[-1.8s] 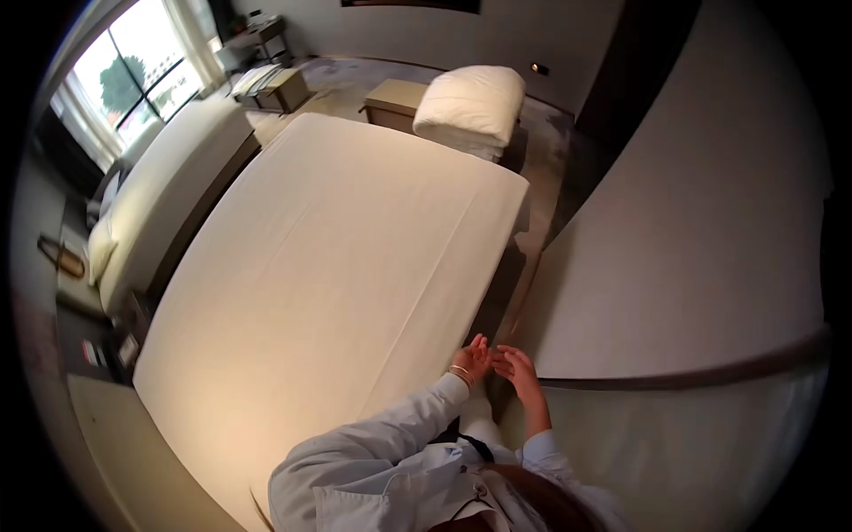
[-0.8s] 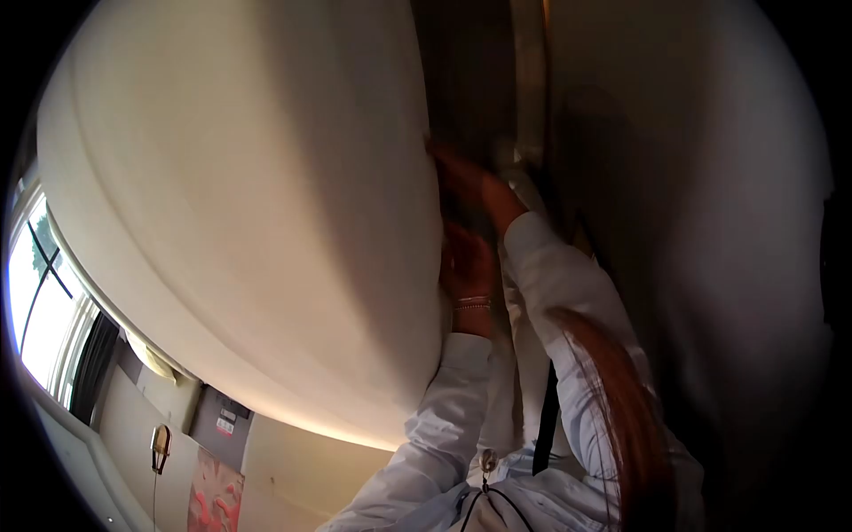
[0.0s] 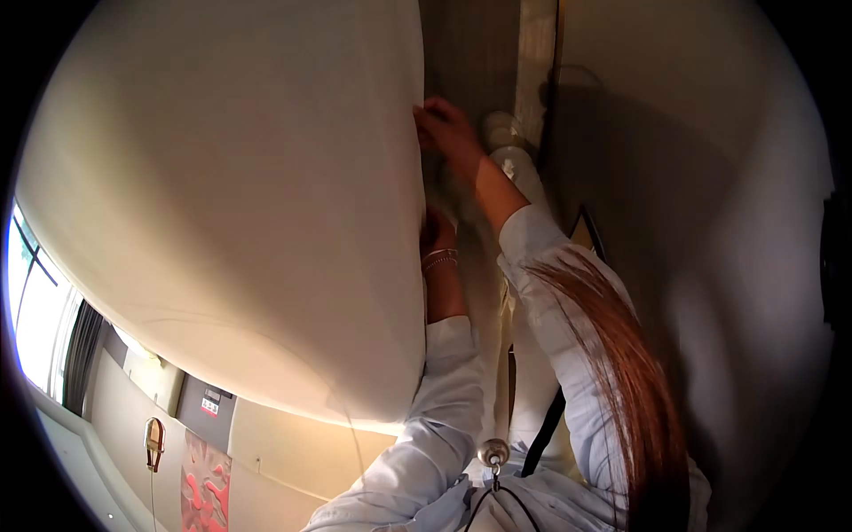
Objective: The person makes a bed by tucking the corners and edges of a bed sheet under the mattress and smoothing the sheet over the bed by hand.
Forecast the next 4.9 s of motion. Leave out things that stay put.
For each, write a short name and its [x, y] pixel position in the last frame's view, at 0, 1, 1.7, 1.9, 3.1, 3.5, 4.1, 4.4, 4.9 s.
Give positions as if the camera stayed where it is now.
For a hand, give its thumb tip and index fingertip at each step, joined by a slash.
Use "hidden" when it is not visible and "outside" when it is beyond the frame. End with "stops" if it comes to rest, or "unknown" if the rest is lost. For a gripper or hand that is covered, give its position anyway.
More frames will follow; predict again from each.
white bed sheet: [226, 199] [210, 199] [136, 249] [136, 249] [158, 45] [163, 41] [148, 41] [157, 27] [131, 9]
left hand: [414, 225]/[412, 210] [408, 221]/[408, 207] [436, 264]/[435, 253] [443, 387]/[447, 371] unknown
right hand: [412, 110]/[413, 113] [410, 109]/[379, 129] [462, 141]/[456, 125] [505, 162]/[493, 142] outside outside unknown

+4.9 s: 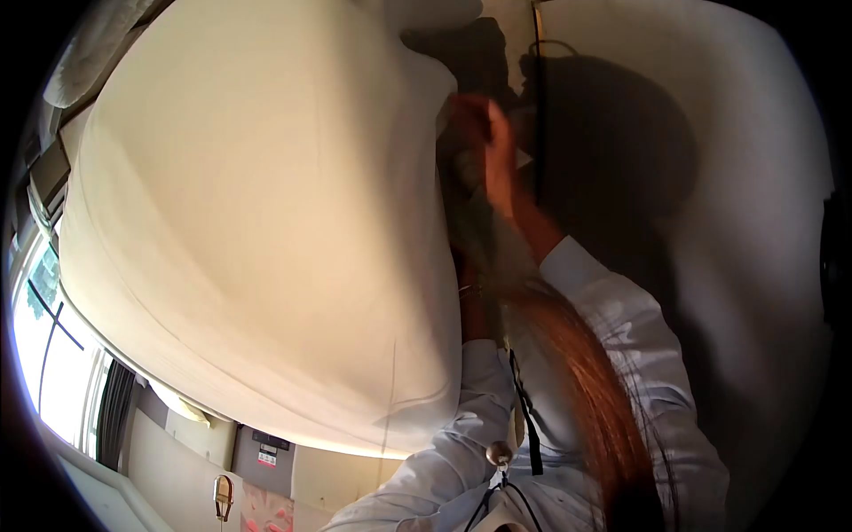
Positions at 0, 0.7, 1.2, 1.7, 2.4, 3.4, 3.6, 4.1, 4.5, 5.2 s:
white bed sheet: [253, 239] [245, 224] [248, 215] [291, 289] stops
right hand: [465, 111]/[456, 100] [416, 55]/[394, 65] outside [574, 266]/[545, 221] unknown

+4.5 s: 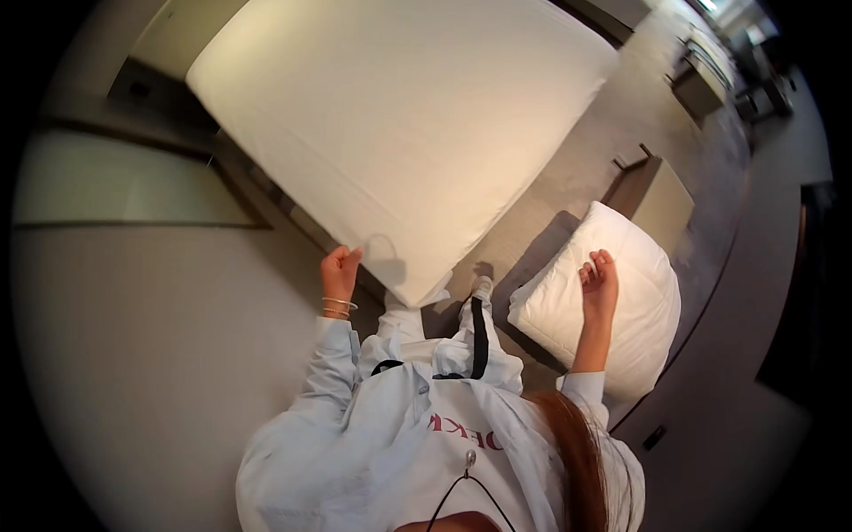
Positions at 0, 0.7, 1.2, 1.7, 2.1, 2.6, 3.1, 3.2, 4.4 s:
white bed sheet: [399, 113] [399, 113] [399, 113] [415, 259] [421, 273] [416, 266] [415, 267] [420, 252] [425, 246]
left hand: [356, 245]/[341, 265] [388, 362]/[385, 374] [422, 343]/[401, 333] [407, 301]/[403, 296] [387, 291]/[385, 289] [421, 303]/[415, 300] [389, 269]/[384, 274] [393, 268]/[389, 274] [411, 263]/[402, 256]
right hand: [600, 259]/[600, 253] [435, 324]/[433, 317] [448, 340]/[444, 339] [435, 296]/[433, 291] [436, 299]/[428, 299] [443, 309]/[432, 311] [433, 298]/[420, 297] [435, 298]/[421, 297] [440, 281]/[432, 275]

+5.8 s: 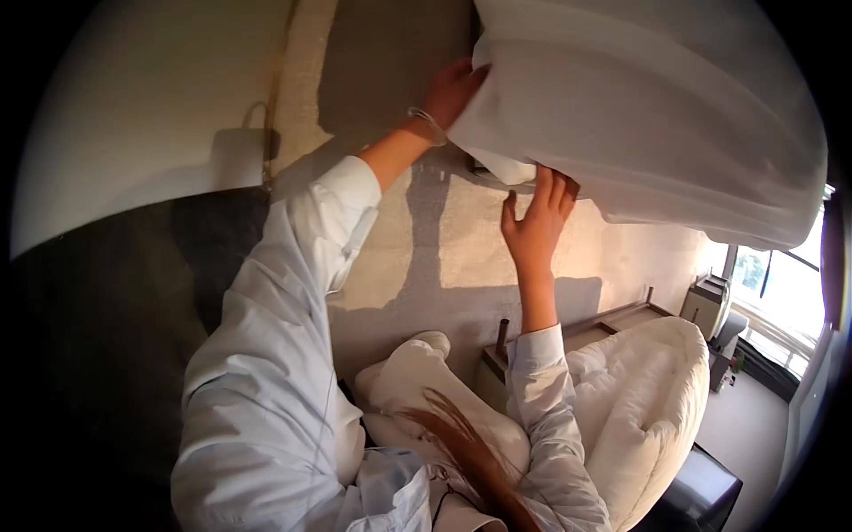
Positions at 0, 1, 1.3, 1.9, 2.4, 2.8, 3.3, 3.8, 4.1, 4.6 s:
white bed sheet: [639, 113] [641, 121] [649, 117] [647, 99] [652, 108] [651, 122] [607, 140] [566, 89] [584, 67] [593, 56]
left hand: [492, 72]/[484, 60] [489, 104]/[493, 96] [456, 88]/[480, 59] [493, 60]/[492, 52] [482, 82]/[498, 57] [497, 85]/[508, 64] [501, 118]/[513, 100] [505, 147]/[510, 130] [481, 164]/[501, 150] [539, 264]/[552, 271]
right hand: [516, 197]/[544, 160] [521, 172]/[527, 157] [516, 188]/[531, 153] [514, 173]/[525, 156] [515, 173]/[524, 153] [516, 175]/[526, 152] [548, 187]/[562, 172] [576, 200]/[594, 180] [576, 214]/[580, 205] [642, 227]/[619, 205]

